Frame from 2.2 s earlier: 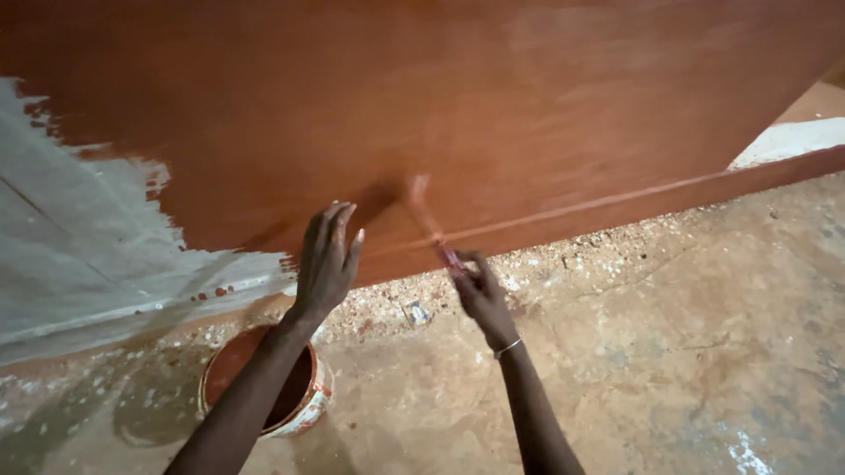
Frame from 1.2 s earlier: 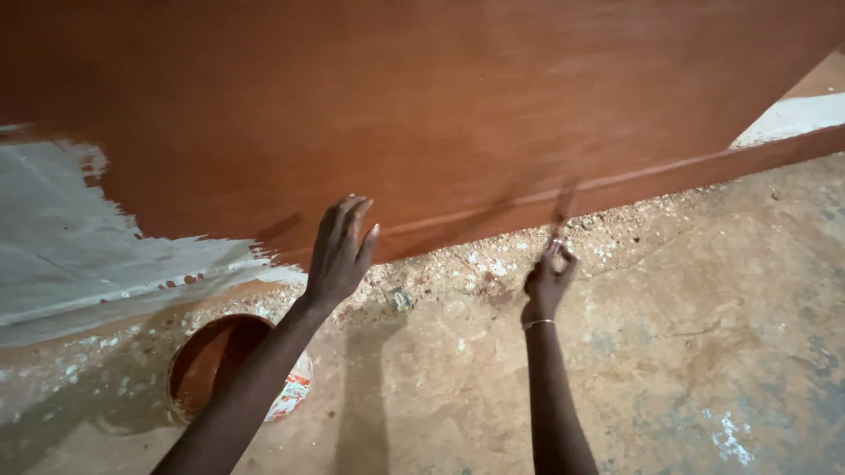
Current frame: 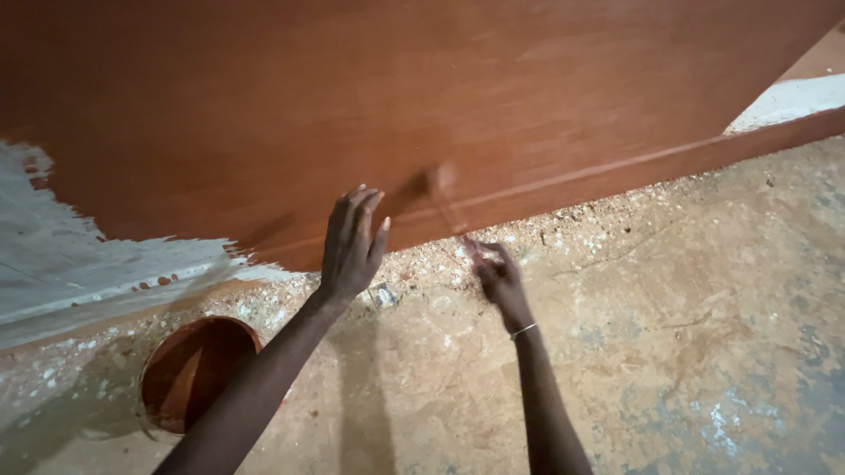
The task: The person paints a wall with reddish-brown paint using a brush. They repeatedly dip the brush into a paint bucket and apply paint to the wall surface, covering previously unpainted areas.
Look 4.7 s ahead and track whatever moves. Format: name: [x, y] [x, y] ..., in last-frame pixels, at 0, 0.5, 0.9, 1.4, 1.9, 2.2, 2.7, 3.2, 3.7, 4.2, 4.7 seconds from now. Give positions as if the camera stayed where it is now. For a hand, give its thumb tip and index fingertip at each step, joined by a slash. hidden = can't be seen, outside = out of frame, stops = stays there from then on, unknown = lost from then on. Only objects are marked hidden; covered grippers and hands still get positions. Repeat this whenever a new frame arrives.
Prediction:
paintbrush with red handle: [459, 227] [528, 235] [512, 238] [423, 272] [394, 274] [172, 406] [190, 412] [142, 422] [183, 415] [211, 397] [209, 406]
left hand: [386, 222]/[378, 192] [380, 236]/[370, 207] [377, 234]/[368, 208] [367, 240]/[360, 215] [187, 309]/[183, 313] [126, 364]/[130, 378] [137, 380]/[142, 383] [128, 392]/[140, 387] [121, 393]/[131, 392] [120, 390]/[135, 385] [128, 388]/[142, 386]
right hand: [483, 260]/[484, 246] [521, 263]/[526, 253] [518, 267]/[520, 251] [464, 299]/[456, 282] [416, 300]/[417, 292] [213, 396]/[215, 381] [193, 414]/[205, 404] [149, 423]/[171, 413] [210, 421]/[197, 403] [239, 423]/[222, 383] [227, 395]/[254, 418]

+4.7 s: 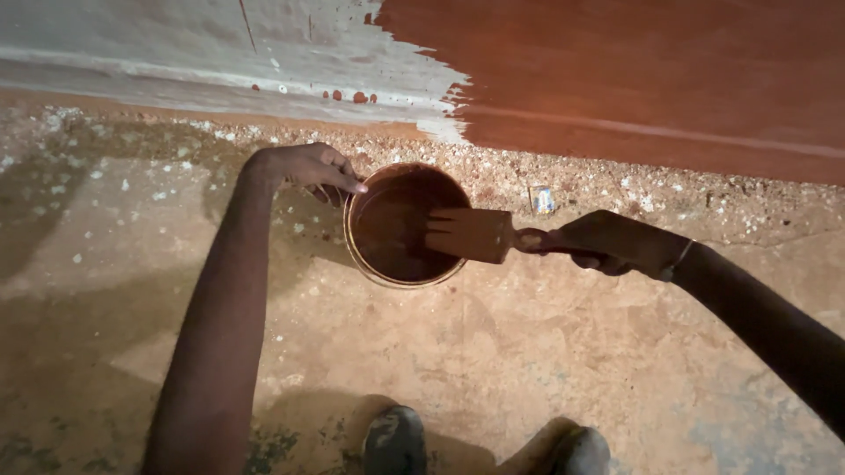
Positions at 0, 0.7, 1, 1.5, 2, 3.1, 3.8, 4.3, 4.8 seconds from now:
paintbrush with red handle: [507, 237] [558, 208] [495, 235] [573, 224] [526, 242] hidden outside outside outside
left hand: [360, 190]/[354, 193] [356, 187]/[355, 185] [356, 187]/[356, 183] [351, 190]/[352, 187] [354, 189]/[349, 186] [625, 4]/outside unknown
right hand: [546, 233]/[566, 264] [609, 234]/[591, 216] [557, 241]/[516, 221] [637, 233]/[579, 216] [575, 236]/[559, 264] [805, 39]/[761, 30] outside outside outside

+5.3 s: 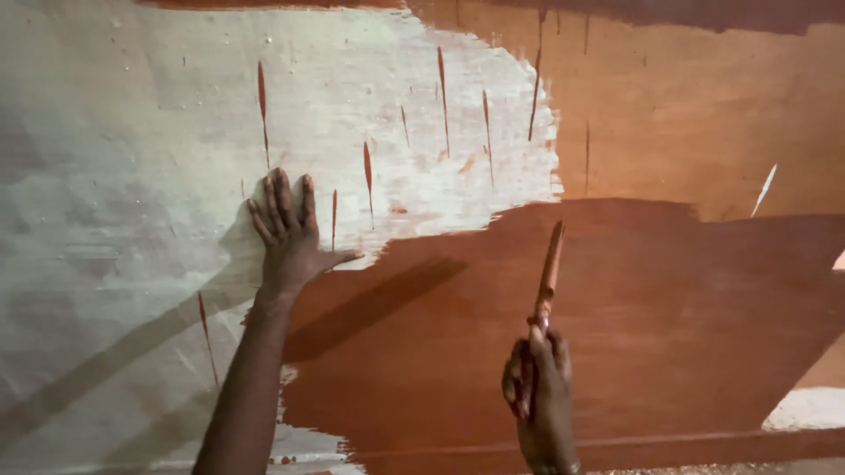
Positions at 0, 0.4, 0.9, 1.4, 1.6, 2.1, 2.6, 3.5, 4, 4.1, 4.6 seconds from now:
paintbrush with red handle: [540, 317] [433, 291] [393, 310] [425, 279] [419, 275] [381, 289] [398, 291] [478, 295] [461, 287] [525, 284] [483, 275]
left hand: [362, 260]/[302, 179] [360, 261]/[304, 178] [363, 256]/[310, 180] [363, 263]/[311, 184] [359, 263]/[308, 182] [356, 261]/[307, 180] [346, 260]/[308, 187] [340, 269]/[305, 186] [331, 263]/[303, 188] stops
right hand: [528, 331]/[520, 331] [450, 309]/[442, 320] [417, 316]/[409, 316] [431, 299]/[432, 304] [435, 295]/[436, 307] [407, 299]/[403, 301] [412, 306]/[413, 314] [465, 309]/[465, 318] [461, 303]/[465, 313] [512, 296]/[513, 301] [475, 291]/[476, 299]

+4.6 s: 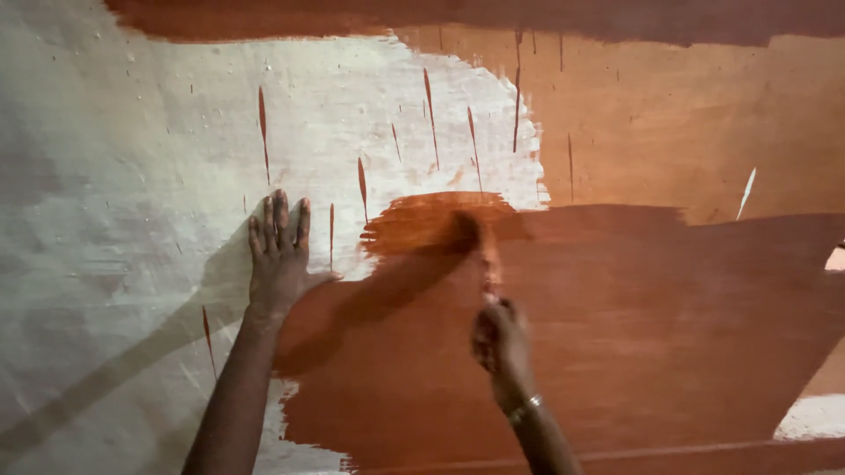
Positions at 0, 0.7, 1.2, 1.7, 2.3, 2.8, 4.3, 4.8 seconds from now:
paintbrush with red handle: [491, 285] [512, 277] [481, 274] [444, 269] [467, 264] [457, 276] [585, 269] [632, 260]
left hand: [340, 278]/[303, 201] [344, 275]/[308, 197] [341, 275]/[304, 200] [340, 275]/[304, 199] [340, 275]/[303, 201] [330, 276]/[294, 201] [403, 219]/[407, 173] [397, 215]/[398, 171]
right hand: [484, 301]/[484, 309] [492, 289]/[491, 296] [471, 288]/[473, 296] [444, 287]/[448, 299] [470, 286]/[474, 299] [477, 299]/[470, 305] [564, 281]/[565, 284] [613, 269]/[613, 275]

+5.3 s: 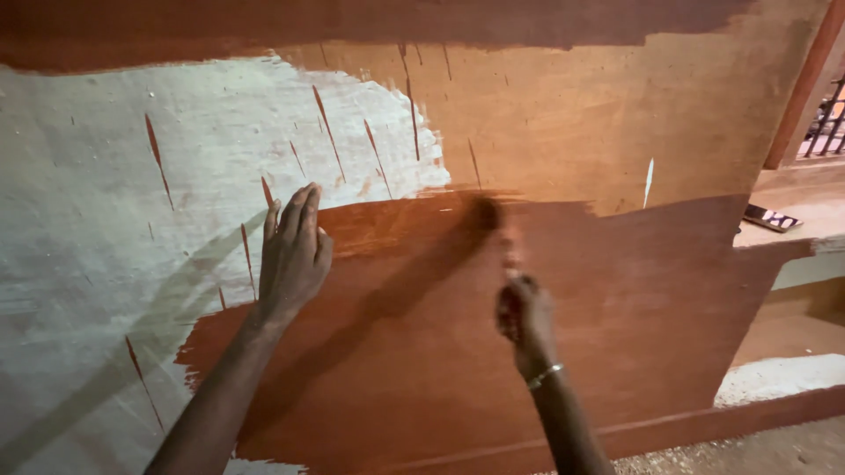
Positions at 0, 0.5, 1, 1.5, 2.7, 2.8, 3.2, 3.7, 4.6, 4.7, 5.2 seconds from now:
paintbrush with red handle: [511, 263] [457, 283] [413, 301] [382, 307] [312, 327] [311, 332] [366, 287] [471, 288] [313, 333] [393, 314] [377, 314]
left hand: [321, 230]/[315, 188] [307, 235]/[298, 195] [311, 240]/[301, 201] [306, 246]/[294, 206] [241, 275]/[224, 237] [234, 277]/[217, 240] [242, 277]/[226, 240] [246, 284]/[233, 248] [238, 296]/[227, 262] [237, 299]/[226, 265] [277, 311]/[268, 276]
right hand: [505, 276]/[507, 289] [463, 302]/[466, 311] [437, 305]/[434, 312] [413, 309]/[410, 313] [326, 330]/[327, 333] [330, 332]/[331, 341] [360, 304]/[368, 303] [451, 302]/[452, 306] [329, 344]/[327, 348] [386, 328]/[391, 338] [395, 325]/[393, 334]

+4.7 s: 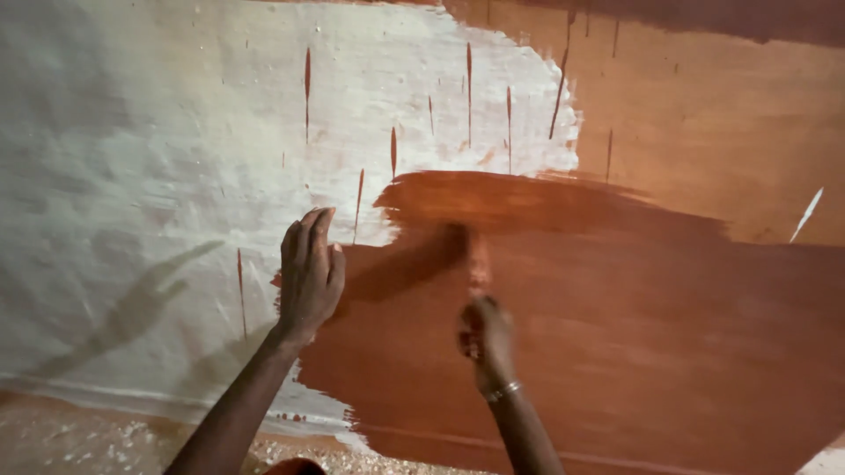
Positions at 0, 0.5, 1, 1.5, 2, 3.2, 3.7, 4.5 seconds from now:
paintbrush with red handle: [478, 284] [461, 281] [468, 302] [556, 271] [681, 262] outside outside outside
left hand: [337, 242]/[332, 207] [371, 260]/[368, 225] [429, 231]/[431, 197] [466, 208]/[468, 175] [487, 230]/[486, 197] outside outside outside
right hand: [469, 295]/[472, 307] [478, 295]/[474, 303] [492, 322]/[488, 317] [576, 294]/[569, 288] [660, 272]/[657, 279] outside outside outside/[389, 471]

